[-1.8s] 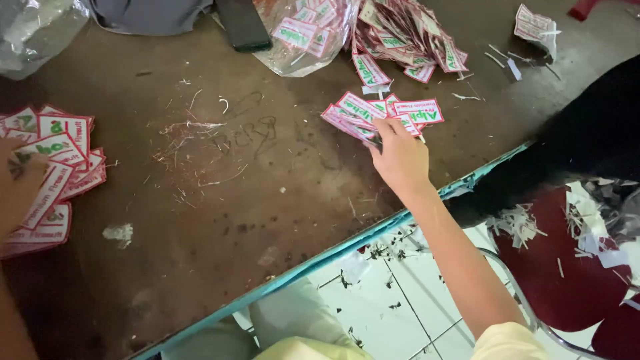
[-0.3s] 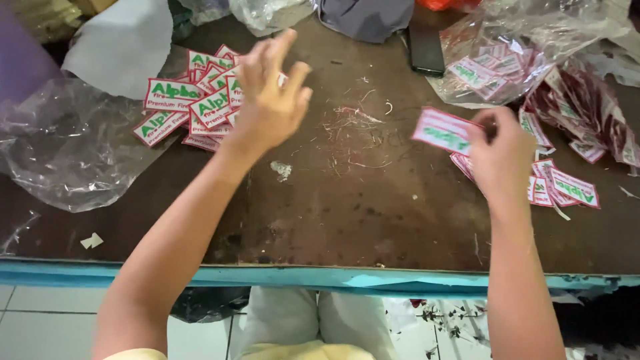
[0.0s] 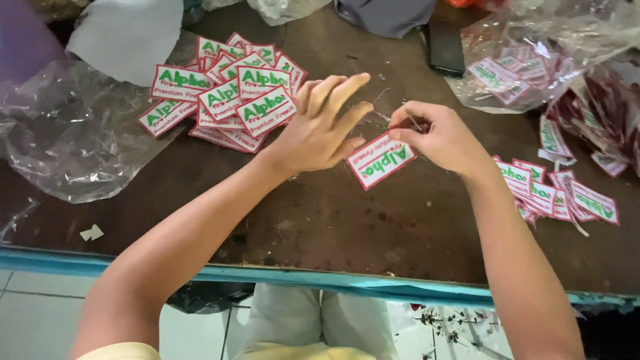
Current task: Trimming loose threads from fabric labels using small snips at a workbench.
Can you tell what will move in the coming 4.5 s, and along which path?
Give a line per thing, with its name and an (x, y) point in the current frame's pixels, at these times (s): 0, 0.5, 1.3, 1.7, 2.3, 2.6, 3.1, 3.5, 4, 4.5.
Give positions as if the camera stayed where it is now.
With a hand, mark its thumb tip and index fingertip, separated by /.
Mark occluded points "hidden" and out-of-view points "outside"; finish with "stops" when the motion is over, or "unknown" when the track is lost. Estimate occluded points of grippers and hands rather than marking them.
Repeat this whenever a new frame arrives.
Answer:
red-bordered Alpha fabric label: (381, 159) (370, 154) (366, 132) (357, 144) (354, 126) (359, 123) (345, 101) stops
small yellow-handled thread snips: (417, 123) (405, 119) (420, 134) (420, 128) (399, 144) (427, 130) (398, 118) (382, 123) (386, 118) (382, 123)
left hand: (367, 140)/(368, 107) (368, 159)/(371, 121) (367, 132)/(362, 110) (358, 143)/(358, 129) (356, 125)/(358, 118) (358, 127)/(361, 126) (342, 103)/(351, 113) (344, 106)/(353, 116) (344, 107)/(346, 122) (345, 106)/(345, 121)
right hand: (393, 138)/(390, 127) (375, 126)/(378, 120) (419, 90)/(400, 102) (394, 114)/(392, 124) (370, 141)/(373, 151) (409, 111)/(400, 119) (388, 122)/(393, 95) (375, 135)/(382, 119) (390, 130)/(392, 120) (386, 130)/(385, 120)

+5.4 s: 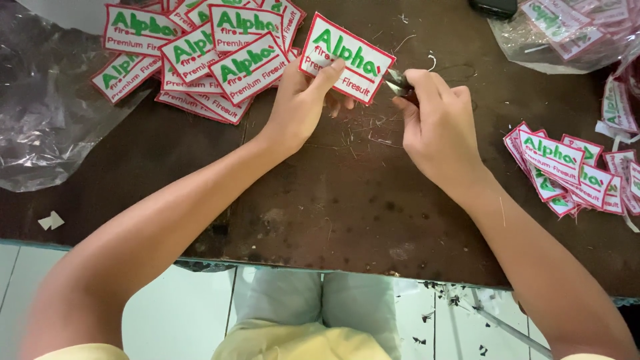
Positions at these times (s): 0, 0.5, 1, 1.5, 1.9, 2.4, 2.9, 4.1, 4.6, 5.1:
small yellow-handled thread snips: (402, 86) (395, 91) (401, 86) (396, 88) (408, 117) (403, 115) (393, 91) (396, 84) stops
left hand: (345, 62)/(344, 88) (346, 65)/(348, 84) (343, 60)/(345, 84) (347, 61)/(350, 85) (346, 60)/(351, 63) (343, 56)/(354, 61) (363, 84)/(355, 69) (359, 86)/(356, 86) (362, 89)/(357, 95) (365, 84)/(357, 105)
right hand: (405, 99)/(403, 87) (399, 102)/(397, 89) (404, 100)/(401, 89) (399, 104)/(399, 91) (372, 124)/(400, 55) (378, 122)/(394, 87) (395, 101)/(399, 84) (391, 99)/(405, 78) (396, 97)/(408, 72) (402, 97)/(410, 80)

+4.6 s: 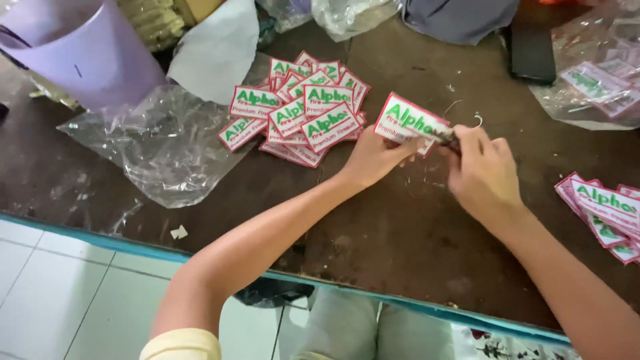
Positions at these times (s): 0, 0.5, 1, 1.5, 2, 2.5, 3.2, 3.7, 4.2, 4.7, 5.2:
red-bordered Alpha fabric label: (411, 124) (414, 118) (411, 116) (408, 114) (408, 123) (402, 120) (404, 121) (412, 127) (417, 125) (415, 125) (422, 132)
left hand: (419, 142)/(414, 147) (421, 138)/(414, 154) (419, 137)/(417, 146) (415, 138)/(415, 146) (420, 142)/(416, 146) (413, 137)/(412, 137) (414, 137)/(414, 137) (422, 142)/(422, 138) (405, 127)/(415, 133) (405, 126)/(415, 125) (417, 138)/(421, 134)
right hand: (447, 149)/(457, 129) (452, 149)/(459, 136) (448, 154)/(457, 137) (444, 155)/(452, 137) (440, 153)/(448, 139) (439, 159)/(447, 145) (444, 156)/(452, 146) (439, 155)/(455, 145) (439, 153)/(456, 143) (440, 151)/(463, 132) (440, 154)/(461, 145)

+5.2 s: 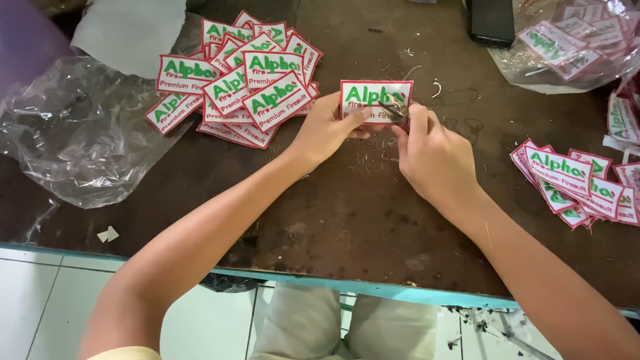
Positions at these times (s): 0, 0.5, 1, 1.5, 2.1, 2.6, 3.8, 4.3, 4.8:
red-bordered Alpha fabric label: (376, 102) (379, 106) (363, 89) (369, 90) (380, 98) (380, 90) (380, 79) (373, 76) (378, 83)
small yellow-handled thread snips: (399, 115) (395, 115) (393, 117) (392, 118) (389, 113) (407, 105) (408, 105) (403, 108) (403, 109)
left hand: (371, 110)/(376, 105) (374, 116)/(377, 111) (359, 98)/(364, 92) (360, 99)/(367, 88) (370, 104)/(373, 99) (363, 94)/(369, 92) (366, 99)/(374, 93) (366, 103)/(368, 90) (374, 113)/(375, 100)
right hand: (396, 126)/(417, 115) (392, 132)/(415, 125) (492, 76)/(493, 87) (394, 133)/(408, 123) (390, 128)/(406, 123) (403, 119)/(415, 114) (399, 120)/(418, 111) (395, 123)/(414, 116) (399, 123)/(412, 116)

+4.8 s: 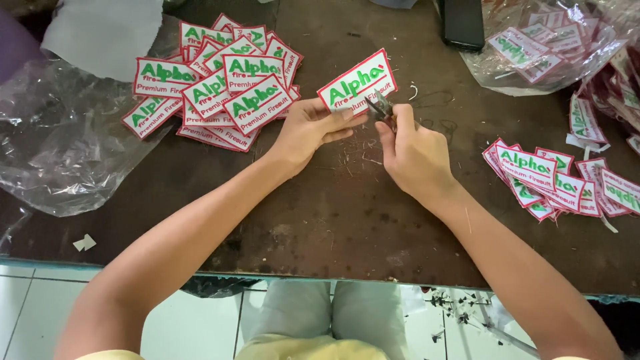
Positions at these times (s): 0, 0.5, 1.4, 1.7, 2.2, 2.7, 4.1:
red-bordered Alpha fabric label: (358, 85) (356, 86) (381, 96) (386, 102) (386, 102) (381, 96) (379, 94)
left hand: (355, 114)/(355, 102) (352, 110)/(353, 100) (350, 107)/(362, 96) (353, 110)/(362, 99) (350, 109)/(361, 103) (351, 106)/(354, 101) (346, 101)/(350, 100)

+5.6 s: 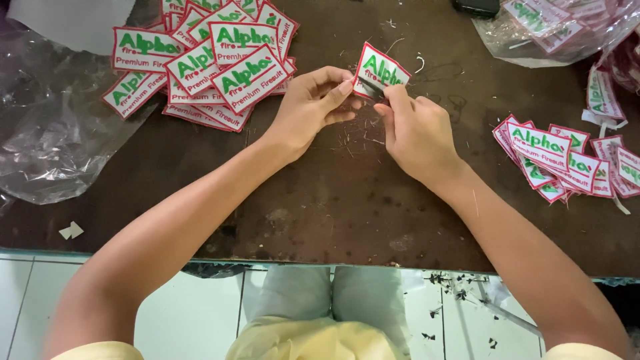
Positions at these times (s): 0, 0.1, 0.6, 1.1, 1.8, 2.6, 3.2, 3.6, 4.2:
red-bordered Alpha fabric label: (381, 73) (385, 72) (385, 65) (384, 67) (380, 63) (381, 56) (384, 54) (381, 50) (373, 49)

